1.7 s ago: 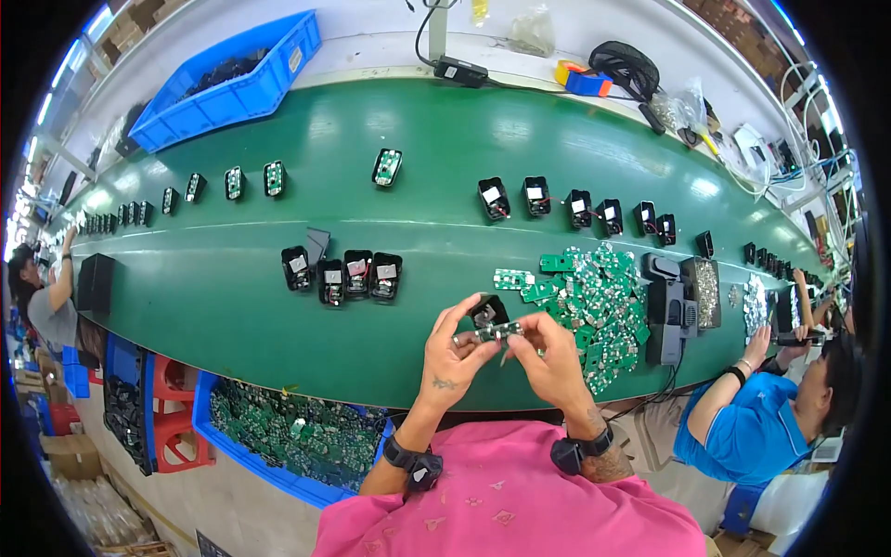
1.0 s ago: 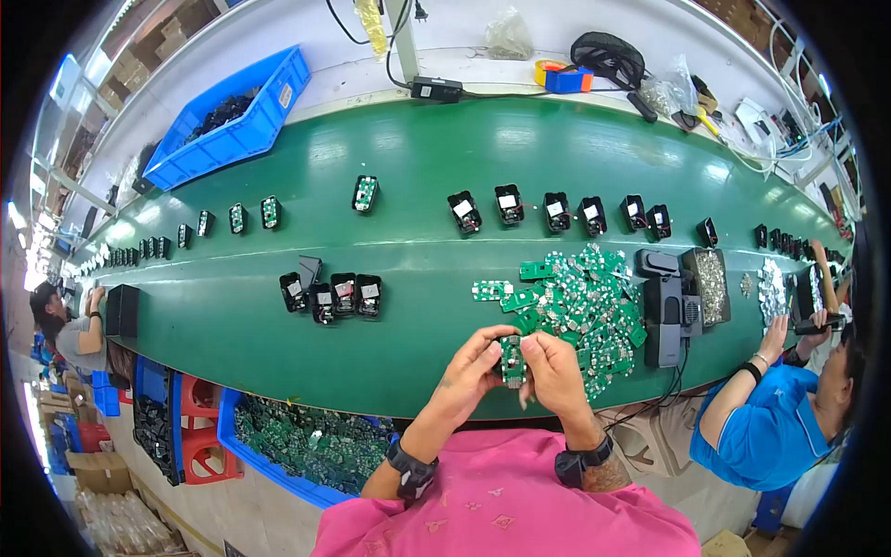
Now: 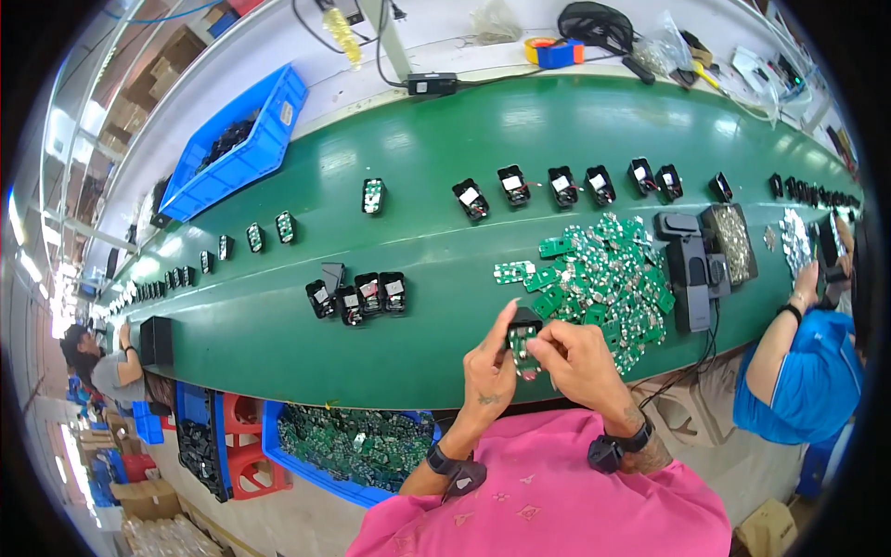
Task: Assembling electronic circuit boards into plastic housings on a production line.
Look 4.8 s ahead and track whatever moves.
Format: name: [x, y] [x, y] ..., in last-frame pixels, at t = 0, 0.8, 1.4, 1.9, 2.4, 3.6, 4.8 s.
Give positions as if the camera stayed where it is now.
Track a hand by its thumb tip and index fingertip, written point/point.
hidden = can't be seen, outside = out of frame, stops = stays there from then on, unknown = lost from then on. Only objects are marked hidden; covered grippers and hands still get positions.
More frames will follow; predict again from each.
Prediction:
black plastic housing: [525, 338] [497, 329] [423, 237] [380, 215] stops
green circuit board: [523, 350] [497, 332] [421, 236] [379, 212] stops
black plastic housing: [471, 199] [471, 199] [471, 199] [462, 265] [453, 331] [492, 321] [495, 321]
green circuit board: [514, 272] [514, 272] [514, 272] [514, 272] [514, 272] [513, 340] [504, 340]
left hand: [513, 346]/[511, 308] [498, 336]/[497, 311] [446, 286]/[425, 267] [467, 323]/[463, 308] [479, 341]/[462, 313] [513, 354]/[491, 305] [498, 354]/[504, 311]
right hand: [532, 344]/[543, 350] [515, 338]/[511, 299] [442, 232]/[443, 211] [439, 197]/[448, 186] [494, 302]/[492, 266] [522, 333]/[528, 323] [518, 350]/[522, 349]

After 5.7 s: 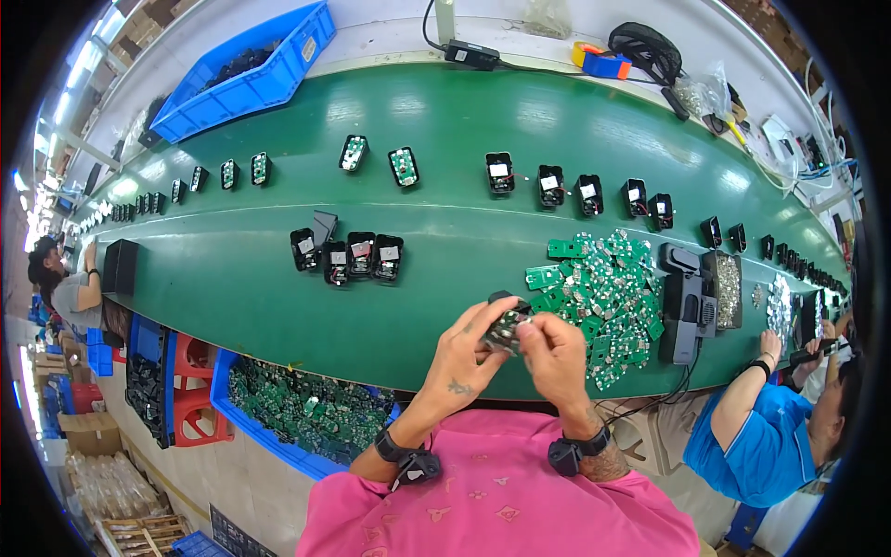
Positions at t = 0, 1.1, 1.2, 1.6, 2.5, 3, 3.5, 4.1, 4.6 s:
black plastic housing: [504, 320] [515, 312] [512, 308] [507, 307] [419, 172] stops
green circuit board: [508, 329] [505, 335] [510, 326] [503, 310] [418, 170] stops
black plastic housing: [500, 174] [500, 174] [500, 174] [500, 174] [500, 174] [460, 209] [465, 329] [477, 322] [512, 324]
green circuit board: [544, 276] [544, 276] [544, 276] [544, 276] hidden hidden [539, 278] [511, 334] [501, 336]
left hand: [504, 349]/[511, 297] [483, 331]/[498, 288] [481, 329]/[493, 287] [488, 316]/[491, 287] [461, 307]/[455, 288] [476, 318]/[445, 277] [480, 342]/[486, 314] [485, 326]/[484, 325] [494, 327]/[493, 325]
right hand: [521, 325]/[521, 338] [509, 328]/[518, 342] [510, 322]/[519, 336] [507, 311]/[512, 305] [430, 168]/[437, 162] [478, 227]/[492, 212] [538, 292]/[536, 264] [529, 329]/[525, 323] [519, 334]/[518, 328]

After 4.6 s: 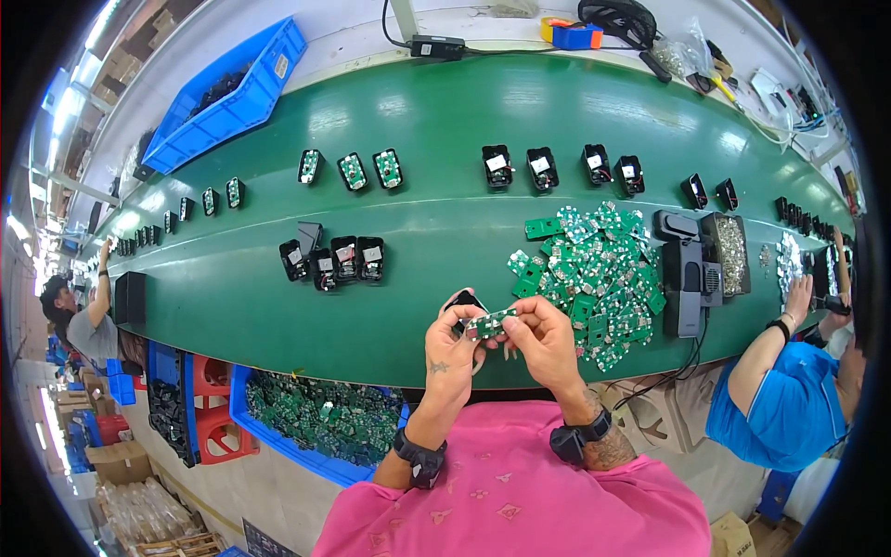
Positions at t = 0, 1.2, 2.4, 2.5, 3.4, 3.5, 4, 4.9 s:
black plastic housing: [464, 312] [485, 313] [490, 320] [491, 321] [478, 322] [476, 322] [475, 323] [470, 311]
green circuit board: [491, 324] [498, 317] [489, 333] [490, 335] [486, 339] [484, 339] [481, 340] [465, 330]
left hand: [482, 316]/[482, 314] [491, 328]/[478, 285] [498, 337]/[487, 292] [500, 338]/[490, 293] [484, 346]/[474, 289] stops
right hand: [508, 320]/[508, 314] [518, 318]/[521, 297] [505, 339]/[501, 326] [504, 342]/[501, 334] [503, 348]/[510, 347] [503, 348]/[508, 346] [503, 350]/[506, 344] [479, 332]/[487, 325]

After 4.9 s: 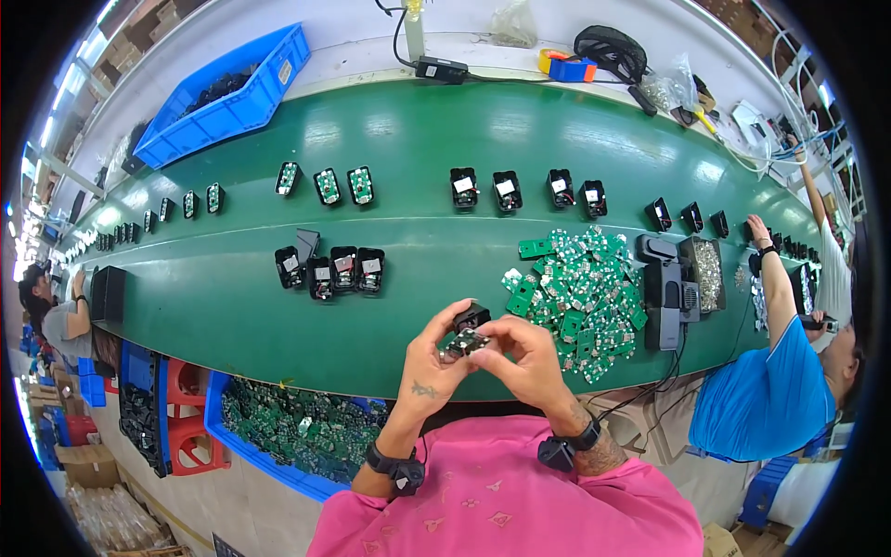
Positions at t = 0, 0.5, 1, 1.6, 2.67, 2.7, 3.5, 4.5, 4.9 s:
black plastic housing: [469, 324] [478, 327] [475, 325] [434, 306] [384, 186] stops
green circuit board: [465, 343] [482, 350] [477, 328] [434, 307] [384, 184] stops
black plastic housing: [464, 188] [464, 188] [464, 188] [464, 188] [444, 197] [446, 198] [439, 316] [476, 339] [488, 340]
left hand: [480, 357]/[466, 303] [460, 340]/[464, 305] [451, 348]/[448, 299] [439, 311]/[438, 287] [433, 295]/[414, 270] [433, 295]/[415, 271] [466, 351]/[461, 307] [486, 360]/[486, 327] [480, 344]/[491, 333]
right hand: [477, 345]/[484, 339] [471, 348]/[482, 356] [468, 332]/[487, 348] [455, 310]/[444, 278] [470, 213]/[458, 191] [472, 211]/[460, 183] [506, 336]/[507, 312] [488, 356]/[494, 334] [496, 347]/[495, 327]

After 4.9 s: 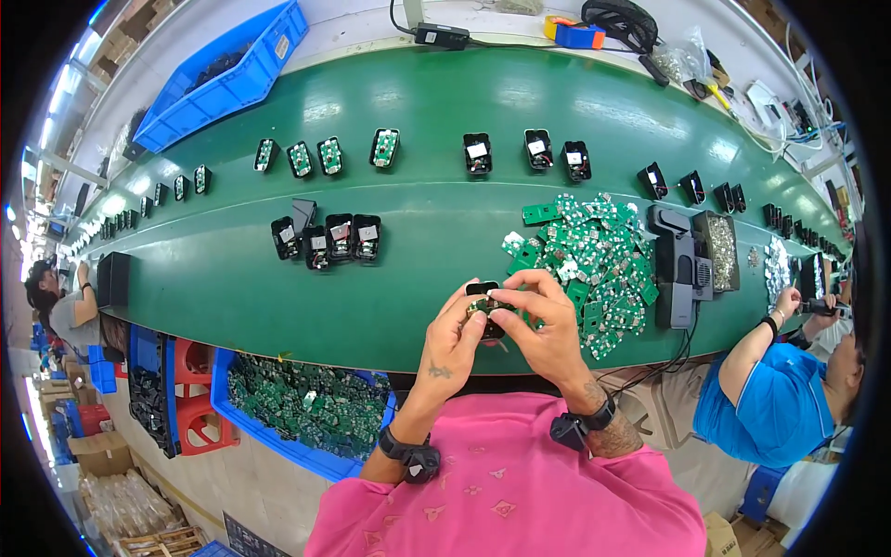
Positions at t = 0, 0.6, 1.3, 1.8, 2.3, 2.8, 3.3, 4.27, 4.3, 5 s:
black plastic housing: [484, 306] [485, 304] [488, 283] [498, 289] [492, 294] [475, 283] [475, 288] [505, 275] [505, 275] [482, 277]
green circuit board: [486, 306] [491, 309] [492, 300] [500, 311] [498, 314] [480, 297] [483, 294] [505, 288] [509, 287] [482, 277]
left hand: [481, 313]/[493, 302] [480, 307]/[472, 276] [482, 305]/[465, 261] [487, 314]/[475, 266] [486, 320]/[477, 280] [471, 302]/[458, 265] [479, 316]/[468, 265] [480, 300]/[489, 257] [485, 301]/[491, 258] [470, 280]/[470, 259]
right hand: [498, 316]/[497, 295] [493, 311]/[490, 294] [500, 317]/[502, 317] [508, 329]/[512, 332] [505, 330]/[508, 333] [494, 313]/[505, 318] [502, 300]/[504, 297] [510, 291]/[521, 307] [510, 289]/[522, 307] [486, 281]/[480, 250]

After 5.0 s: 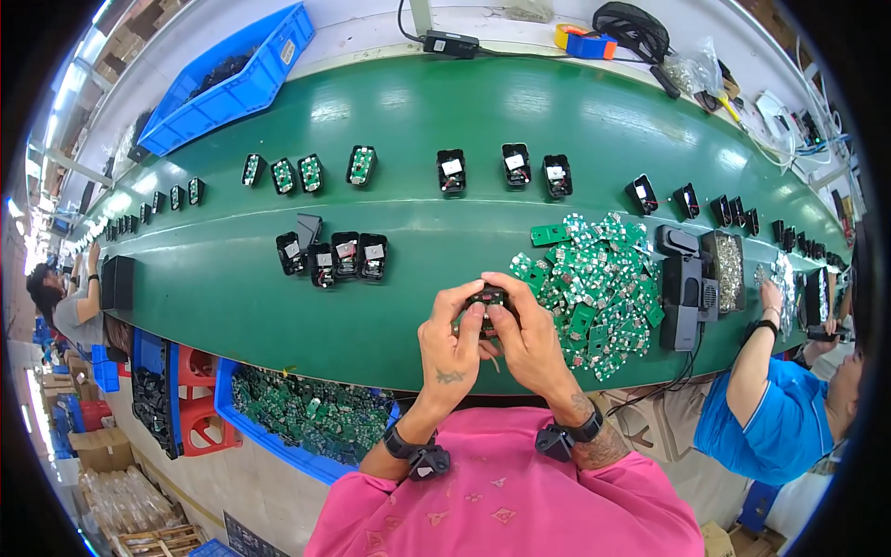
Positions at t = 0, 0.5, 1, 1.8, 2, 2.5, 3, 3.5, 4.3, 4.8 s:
black plastic housing: [489, 306] [382, 244] [417, 154] [401, 162] stops
green circuit board: [489, 306] [383, 241] [418, 151] [401, 160] stops
black plastic housing: [451, 171] [449, 173] [480, 291] [485, 293] [502, 308] [503, 307] [524, 316] [530, 323] [531, 305] [531, 306]
green circuit board: hidden hidden hidden [558, 310] [549, 332] [516, 336] [519, 326] [515, 338] [526, 323] [526, 326]
left hand: [476, 305]/[476, 283] [376, 231]/[380, 210] [409, 150]/[409, 134] [498, 314]/[502, 285] [496, 315]/[511, 311] [497, 326]/[505, 327] [512, 341]/[508, 292] [514, 337]/[517, 302] [512, 332]/[510, 293] [513, 332]/[519, 295]
right hand: [492, 307]/[487, 276] [466, 186]/[450, 141] [508, 307]/[480, 261] [562, 325]/[550, 321] [557, 332]/[547, 318] [536, 332]/[525, 320] [531, 327]/[528, 312] [514, 340]/[512, 331] [530, 340]/[537, 341] [531, 336]/[536, 339]

